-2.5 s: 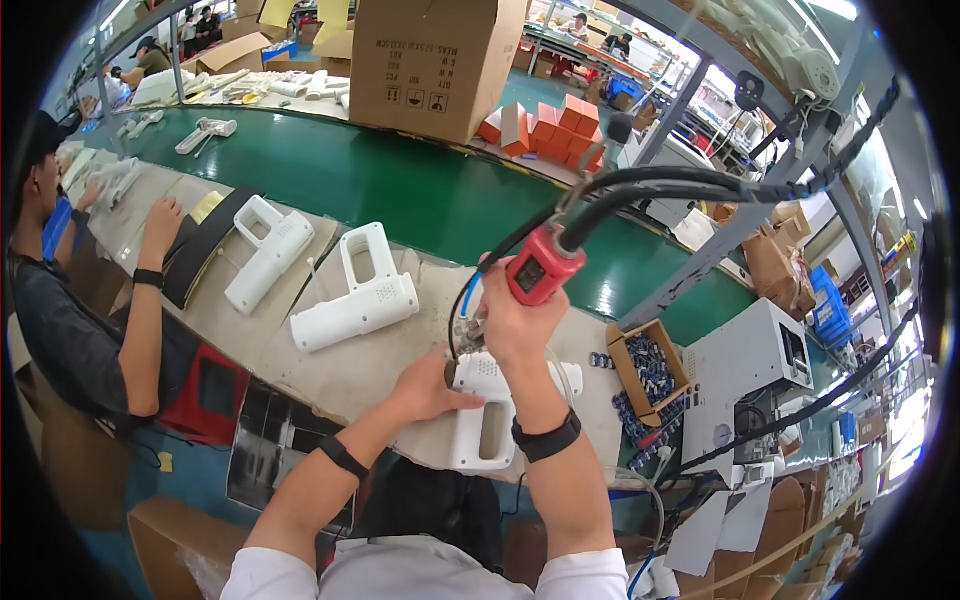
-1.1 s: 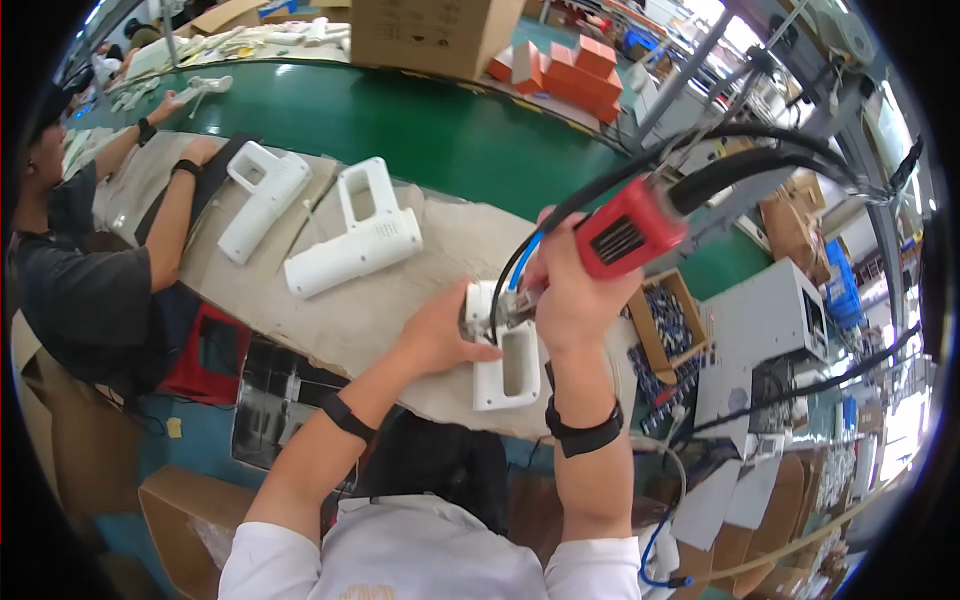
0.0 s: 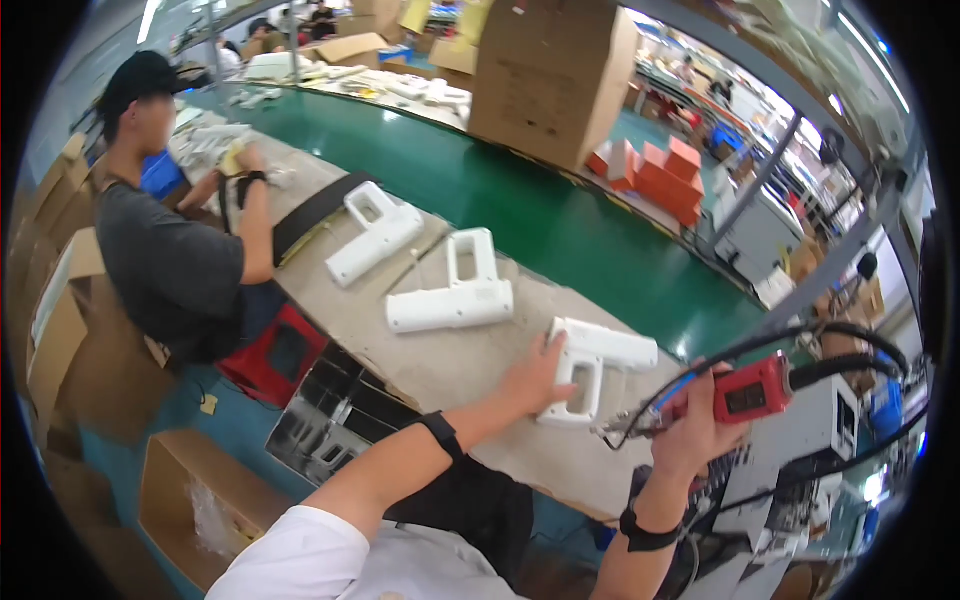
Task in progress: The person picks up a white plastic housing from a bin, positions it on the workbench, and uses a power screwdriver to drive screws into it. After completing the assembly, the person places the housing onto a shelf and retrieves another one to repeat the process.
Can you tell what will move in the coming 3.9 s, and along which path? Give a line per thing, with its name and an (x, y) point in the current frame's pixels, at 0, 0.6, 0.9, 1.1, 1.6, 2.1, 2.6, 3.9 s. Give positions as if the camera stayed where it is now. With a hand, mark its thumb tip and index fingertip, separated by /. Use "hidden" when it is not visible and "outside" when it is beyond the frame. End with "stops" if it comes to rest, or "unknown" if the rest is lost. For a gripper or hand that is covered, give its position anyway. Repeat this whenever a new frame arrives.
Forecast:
red power screwdriver: (735, 396) (733, 383) (691, 371) (695, 372) (681, 356) (726, 378) (724, 352) (724, 352)
white plastic housing: (591, 357) (585, 356) (582, 353) (581, 352) (574, 348) (587, 361) (488, 438) hidden
white plastic housing: (458, 297) (458, 297) (458, 297) (458, 297) (458, 297) (458, 297) (458, 297) (500, 355)
left hand: (567, 389)/(553, 332) (560, 386)/(549, 330) (561, 386)/(552, 330) (559, 386)/(550, 330) (557, 383)/(550, 330) (558, 388)/(548, 333) (431, 456)/(448, 388) (470, 407)/(522, 379)
right hand: (704, 363)/(705, 359) (692, 350)/(695, 351) (652, 348)/(654, 352) (657, 347)/(659, 349) (625, 334)/(634, 334) (691, 347)/(702, 340) (579, 480)/(608, 456) outside

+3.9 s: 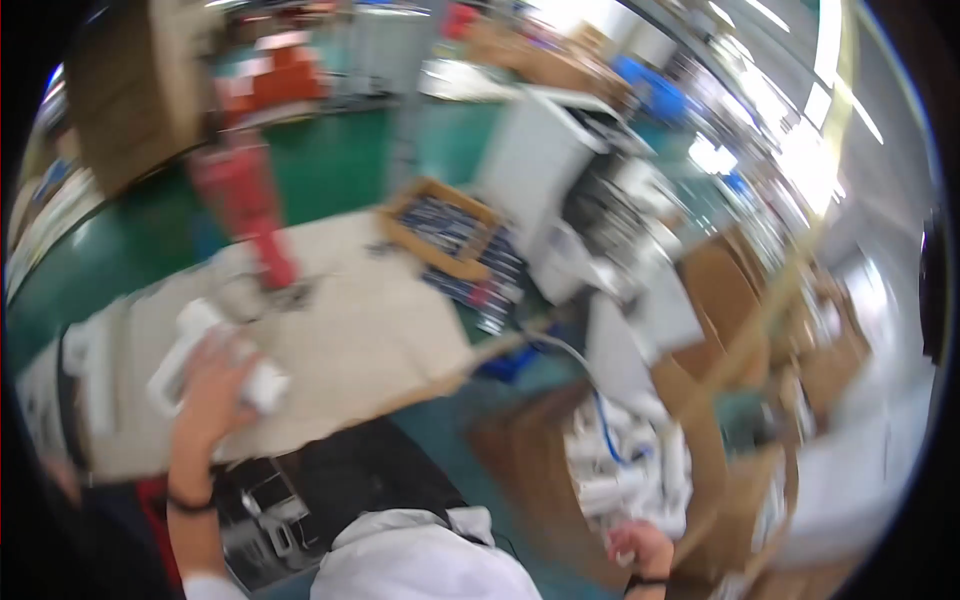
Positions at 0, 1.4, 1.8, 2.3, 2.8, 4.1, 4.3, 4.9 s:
red power screwdriver: (245, 202) (272, 172) (249, 176) (246, 181) (253, 185) (277, 206) (267, 231) (225, 177)
white plastic housing: (214, 360) (254, 371) (251, 375) (246, 373) (250, 373) (255, 372) (249, 376) (297, 362)
left hand: (249, 418)/(252, 358) (312, 351)/(291, 330) (316, 357)/(286, 327) (289, 336)/(285, 316) (289, 343)/(285, 320) (322, 361)/(286, 332) (312, 365)/(282, 323) (303, 385)/(270, 345)
right hand: (624, 531)/(614, 535) (271, 174)/(278, 171) (242, 190)/(254, 193) (239, 190)/(245, 193) (234, 202)/(243, 200) (261, 222)/(267, 226) (257, 244)/(264, 245) (211, 195)/(222, 200)

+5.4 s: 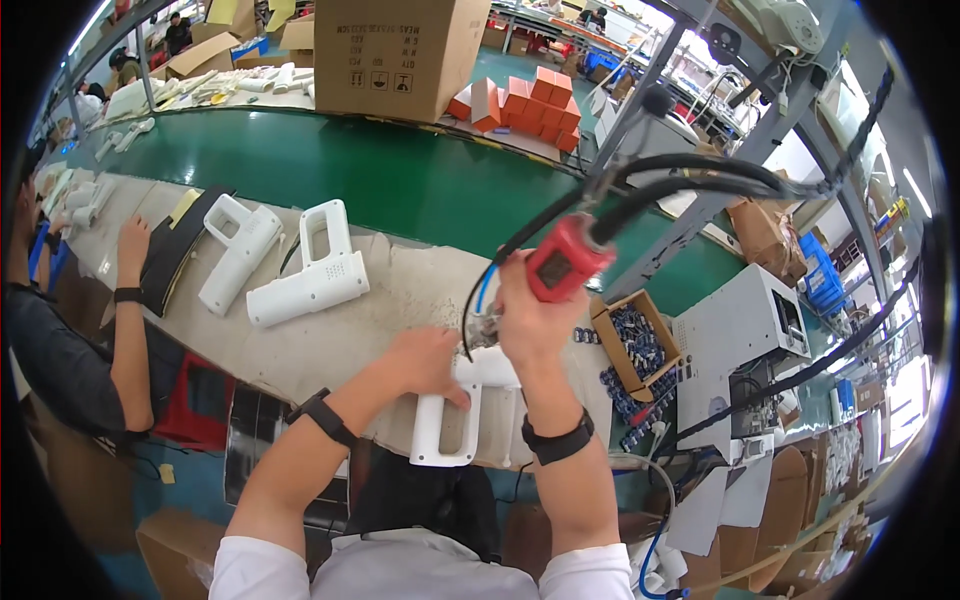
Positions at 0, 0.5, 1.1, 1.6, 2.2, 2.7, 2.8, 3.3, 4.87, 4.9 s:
red power screwdriver: (558, 267) (584, 301) (584, 257) (531, 246) (565, 272) (640, 293) (629, 291) (565, 298) (546, 310) (537, 313)
white plastic housing: (463, 382) (477, 372) (488, 385) (487, 387) (489, 367) (493, 364) (489, 363) (493, 364) (490, 310) (487, 311)
left hand: (465, 405)/(445, 352) (471, 392)/(455, 344) (469, 400)/(447, 346) (471, 400)/(453, 341) (477, 400)/(442, 325) (479, 399)/(445, 325) (477, 399)/(443, 325) (487, 405)/(449, 330) (471, 346)/(448, 298) (466, 340)/(450, 299)
right hand: (516, 250)/(519, 259) (535, 289)/(537, 291) (526, 239)/(524, 246) (485, 239)/(487, 247) (497, 262)/(497, 261) (564, 266)/(558, 262) (567, 267)/(556, 263) (521, 286)/(521, 287) (497, 304)/(504, 292) (484, 309)/(497, 290)

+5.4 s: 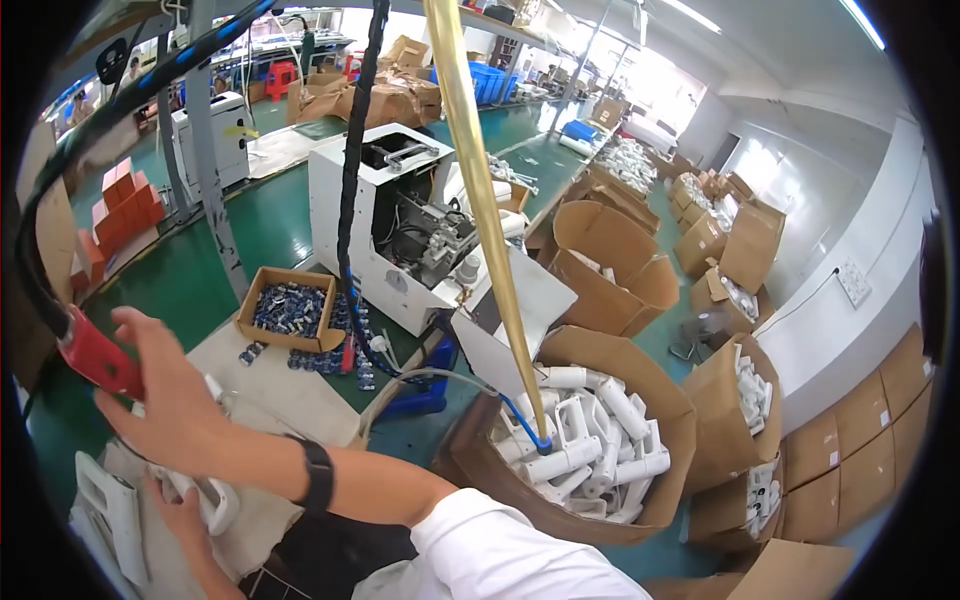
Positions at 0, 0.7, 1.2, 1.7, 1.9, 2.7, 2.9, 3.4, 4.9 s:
red power screwdriver: (102, 360) (90, 368) (90, 368) (90, 368) (90, 368) (145, 361) (141, 355) (128, 345) (95, 361)
white plastic housing: (195, 472) (322, 546) (620, 459) hidden hidden hidden hidden hidden hidden
white plastic housing: (113, 517) (113, 517) (113, 517) (113, 517) (113, 517) (170, 502) (192, 501) (201, 502) (229, 479)
left hand: (186, 496)/(148, 469) outside/(245, 546) (276, 591)/(253, 541) (240, 593)/(203, 548) (190, 574)/(149, 546) (221, 516)/(169, 473) (231, 487)/(195, 459) (236, 475)/(204, 457) (240, 499)/(198, 475)
right hand: (118, 384)/(123, 322) (415, 541)/(382, 512) (663, 486)/(639, 489) (546, 509)/(514, 509) (413, 569)/(360, 538) (142, 370)/(147, 353) (135, 365)/(141, 358) (120, 359)/(130, 360) (91, 380)/(101, 377)

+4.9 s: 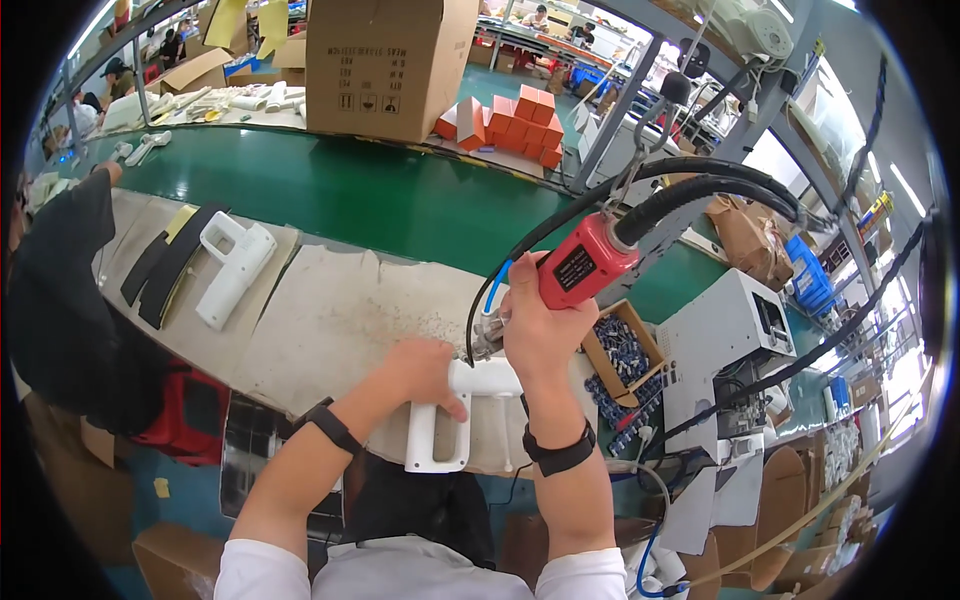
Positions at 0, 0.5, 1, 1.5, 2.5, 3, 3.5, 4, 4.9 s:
red power screwdriver: (578, 267) (523, 265) (581, 292) (617, 286) (523, 251) (516, 266) (496, 271) (500, 278) (535, 269)
white plastic housing: (458, 394) (456, 395) (471, 379) (466, 378) (468, 387) (476, 382) (482, 377) (488, 382) (470, 385)
left hand: (457, 418)/(437, 364) (458, 419)/(445, 361) (474, 405)/(453, 353) (450, 392)/(417, 340) (454, 392)/(424, 345) (413, 368)/(415, 355) (414, 373)/(415, 350) (430, 366)/(425, 332) (448, 399)/(422, 344)
right hand: (523, 255)/(529, 261) (485, 261)/(486, 278) (516, 284)/(522, 292) (538, 263)/(543, 268) (466, 246)/(467, 259) (475, 264)/(487, 252) (464, 296)/(488, 252) (466, 304)/(498, 254) (472, 257)/(477, 263)

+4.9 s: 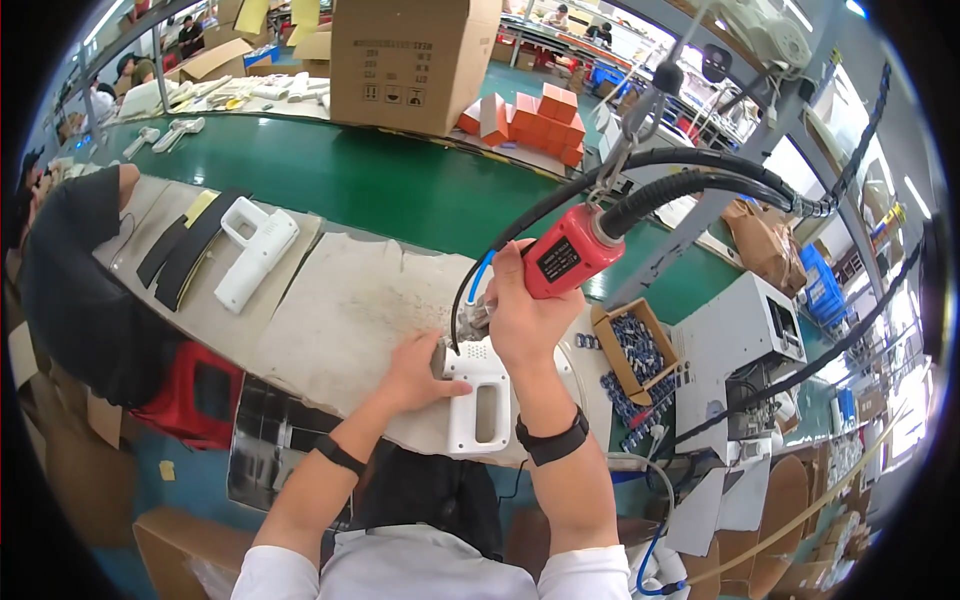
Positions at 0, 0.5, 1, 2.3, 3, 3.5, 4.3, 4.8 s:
red power screwdriver: (564, 258) (530, 250) (590, 270) (564, 291) (596, 319) (601, 307) (628, 268) (542, 244)
white plastic housing: (489, 375) (492, 379) (491, 359) (497, 361) (491, 320) (487, 321) (453, 328) (425, 485)
left hand: (466, 389)/(442, 333) (473, 390)/(449, 350) (476, 384)/(448, 325) (485, 391)/(453, 325) (479, 352)/(451, 302) (478, 350)/(452, 304) (417, 348)/(395, 297) (351, 472)/(348, 382)
right hand: (503, 245)/(507, 252) (477, 241)/(479, 250) (511, 253)/(521, 249) (512, 276)/(522, 279) (551, 304)/(556, 309) (535, 295)/(540, 295) (569, 278)/(587, 267) (482, 539)/(488, 487)

